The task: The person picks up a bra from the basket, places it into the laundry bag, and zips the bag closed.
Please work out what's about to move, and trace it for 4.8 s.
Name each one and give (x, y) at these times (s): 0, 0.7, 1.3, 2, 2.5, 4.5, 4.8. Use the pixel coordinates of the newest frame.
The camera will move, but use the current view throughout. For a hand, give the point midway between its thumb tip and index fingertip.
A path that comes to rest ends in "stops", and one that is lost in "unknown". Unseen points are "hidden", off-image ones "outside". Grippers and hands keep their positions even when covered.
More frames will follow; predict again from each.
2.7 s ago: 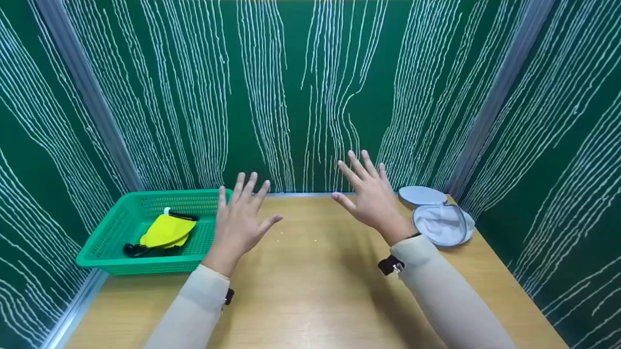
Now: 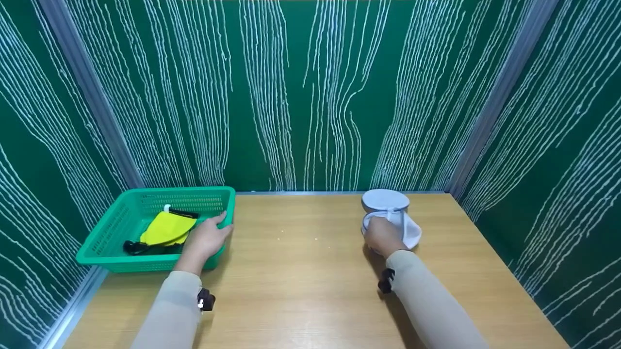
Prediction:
white mesh zippered laundry bag: hidden (373, 225) (353, 226) (330, 230) (322, 231) (319, 237) (320, 237)

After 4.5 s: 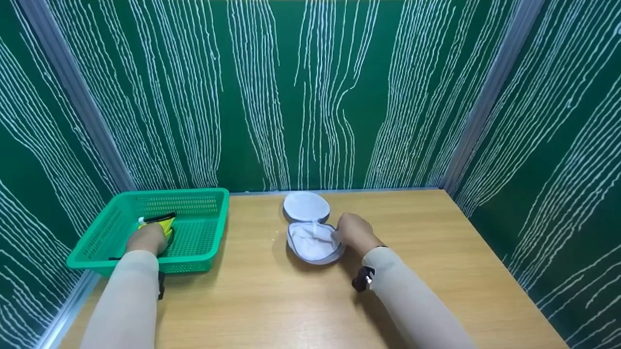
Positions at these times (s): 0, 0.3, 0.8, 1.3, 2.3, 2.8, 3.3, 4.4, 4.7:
yellow bra with black straps: hidden hidden (155, 218) (168, 199) (254, 176) (299, 195) (319, 227) (316, 232) (315, 232)
right hand: (349, 237) (349, 232) (349, 226) (346, 224) (345, 224) (345, 226) (347, 221) (352, 207) (349, 211)

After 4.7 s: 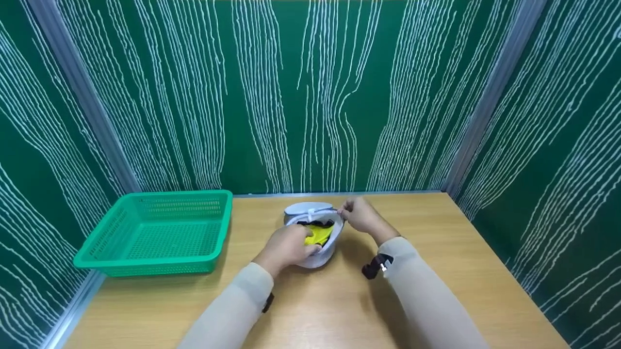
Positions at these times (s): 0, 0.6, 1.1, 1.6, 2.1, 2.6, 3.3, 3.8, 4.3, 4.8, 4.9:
white mesh zippered laundry bag: (317, 239) (308, 241) (306, 244) (306, 244) stops
yellow bra with black straps: (317, 234) (305, 239) (307, 237) stops
left hand: (326, 240) (297, 235) (306, 217) (297, 214) (290, 214) (292, 213) (293, 213) (291, 212) (288, 213) stops
right hand: (351, 213) (320, 224) (317, 238) (314, 236) (338, 191) (341, 197) (334, 198) (339, 195) (342, 189) (339, 198) (338, 202)

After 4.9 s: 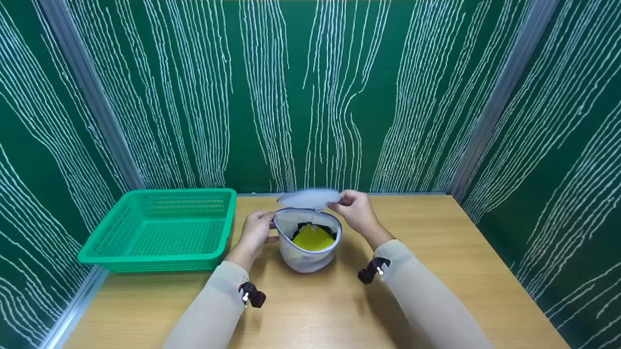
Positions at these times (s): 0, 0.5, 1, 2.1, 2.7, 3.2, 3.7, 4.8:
left hand: (289, 213) (290, 213) (296, 210) (311, 206) (310, 206) (304, 206) (293, 209) (317, 207)
right hand: (342, 203) (344, 212) (337, 211) (327, 206) (327, 208) (331, 206) (337, 206) (328, 205)

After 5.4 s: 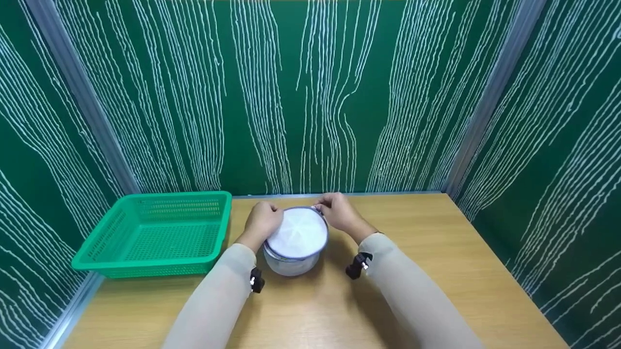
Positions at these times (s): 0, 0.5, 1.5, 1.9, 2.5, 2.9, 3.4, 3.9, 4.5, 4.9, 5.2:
left hand: (292, 213) (287, 221) (308, 210) (298, 211) (290, 214) (297, 205) (306, 206) (298, 209) (287, 221) (299, 209) (307, 208)

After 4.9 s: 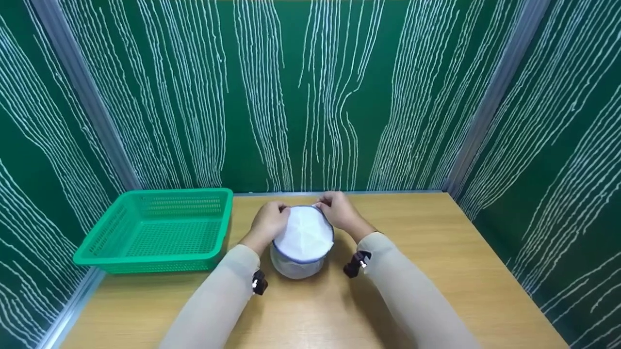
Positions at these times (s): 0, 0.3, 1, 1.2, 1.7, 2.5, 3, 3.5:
left hand: (301, 206) (308, 205) (298, 208) (293, 211) (291, 210) (294, 206) (289, 208) (288, 207)
right hand: (329, 204) (329, 205) (329, 206) (331, 205) (331, 205) (338, 204) (341, 207) (342, 211)

